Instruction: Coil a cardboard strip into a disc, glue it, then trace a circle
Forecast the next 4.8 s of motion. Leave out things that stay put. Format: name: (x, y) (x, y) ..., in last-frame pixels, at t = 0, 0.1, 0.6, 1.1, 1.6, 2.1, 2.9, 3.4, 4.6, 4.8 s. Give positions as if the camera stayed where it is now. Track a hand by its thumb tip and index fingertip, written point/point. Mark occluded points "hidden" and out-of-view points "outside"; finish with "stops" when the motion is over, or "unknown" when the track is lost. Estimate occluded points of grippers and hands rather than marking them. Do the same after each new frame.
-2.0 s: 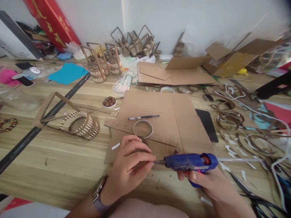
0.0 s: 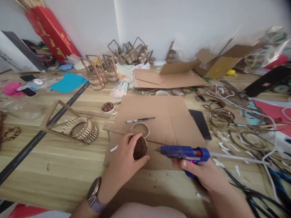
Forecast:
blue hot glue gun: (186, 154) (186, 156) (187, 159) (184, 158) (184, 160) (185, 159) (186, 157) stops
coiled cardboard disc: (138, 147) (140, 149) (142, 148) (142, 147) (142, 148) (143, 148) (144, 151) stops
left hand: (144, 155)/(142, 135) (147, 155)/(144, 133) (150, 153)/(144, 133) (150, 155)/(144, 133) (148, 154)/(143, 133) (149, 156)/(145, 134) (152, 160)/(152, 143) (153, 160)/(152, 145) stops
right hand: (177, 162)/(176, 165) (177, 162)/(174, 162) (176, 167)/(173, 166) (173, 165)/(173, 165) (171, 165)/(173, 164) (172, 164)/(176, 167) (173, 159)/(179, 167) stops

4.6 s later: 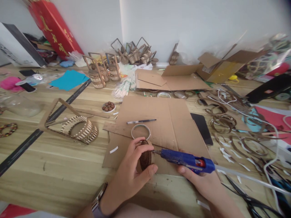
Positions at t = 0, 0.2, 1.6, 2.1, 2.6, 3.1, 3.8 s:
blue hot glue gun: (188, 161) (187, 161) (187, 159) (191, 156) (185, 165) (184, 162) (171, 153)
coiled cardboard disc: (145, 157) (145, 157) (147, 160) (147, 161) (140, 152) (138, 149) (146, 152)
left hand: (154, 165)/(153, 150) (154, 165)/(153, 150) (154, 169)/(153, 153) (150, 164)/(149, 151) (140, 145)/(136, 139) (139, 144)/(134, 138) (152, 153)/(143, 145)
right hand: (175, 163)/(181, 169) (175, 163)/(179, 166) (177, 164)/(179, 172) (190, 160)/(181, 166) (179, 174)/(171, 173) (170, 166)/(170, 166) (154, 163)/(158, 157)

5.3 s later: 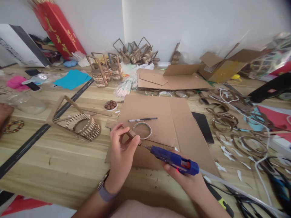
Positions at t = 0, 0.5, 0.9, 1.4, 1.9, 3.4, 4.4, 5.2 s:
blue hot glue gun: (175, 161) (171, 161) (170, 160) (170, 161) (170, 161) (176, 149) (174, 149) (173, 149)
coiled cardboard disc: (131, 137) (133, 137) (133, 138) (134, 138) (134, 138) (153, 148) (154, 150) (155, 152)
left hand: (137, 137)/(129, 130) (139, 138)/(132, 132) (140, 139)/(132, 132) (140, 139)/(133, 133) (141, 139)/(134, 133) (156, 145)/(145, 138) (157, 149)/(148, 141) (158, 153)/(149, 142)
right hand: (162, 163)/(167, 167) (160, 163)/(165, 168) (160, 161)/(167, 168) (160, 161)/(169, 169) (160, 161)/(172, 171) (158, 160)/(162, 151) (159, 160)/(160, 154) (159, 163)/(161, 155)

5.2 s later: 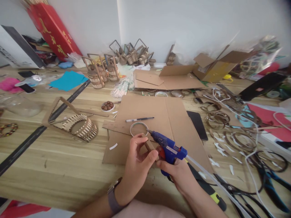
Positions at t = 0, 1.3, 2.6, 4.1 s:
blue hot glue gun: (168, 147) (179, 146) (183, 147) (196, 156)
coiled cardboard disc: (151, 150) (149, 145) (156, 151) (139, 162)
left hand: (154, 151)/(146, 141) (140, 136)/(156, 140) (154, 149)/(156, 147) (135, 157)/(140, 157)
right hand: (156, 161)/(158, 153) (165, 149)/(166, 149) (166, 149)/(169, 147) (188, 157)/(184, 160)

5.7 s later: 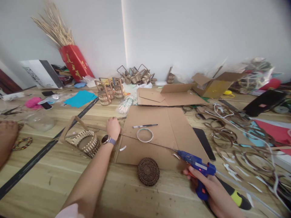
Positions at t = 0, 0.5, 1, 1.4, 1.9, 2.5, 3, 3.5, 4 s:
blue hot glue gun: (197, 165) (194, 166) (194, 165) (193, 167) (181, 166) (182, 162) stops
left hand: (122, 122)/(119, 118) (121, 119)/(118, 116) (124, 115)/(120, 112) (146, 141)/(146, 142) (144, 161)/(147, 165) (132, 154)/(133, 159) (119, 151)/(116, 158) (116, 163)/(109, 174) (103, 164)/(102, 174)
right hand: (187, 165)/(185, 167) (186, 166)/(184, 170) (185, 165)/(184, 169) (185, 168)/(184, 173) (174, 169)/(173, 175) (174, 166)/(174, 169) stops

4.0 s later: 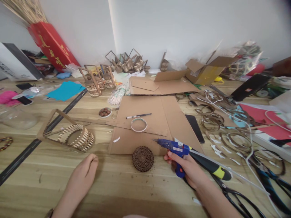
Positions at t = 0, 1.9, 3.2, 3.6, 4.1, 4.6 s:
blue hot glue gun: (174, 148) (173, 149) (175, 166) stops
left hand: (96, 158)/(96, 167) (189, 169)/(185, 177) (144, 148)/(142, 146) stops
right hand: (167, 151)/(167, 154) (166, 150)/(166, 154) (163, 168)/(171, 174) stops

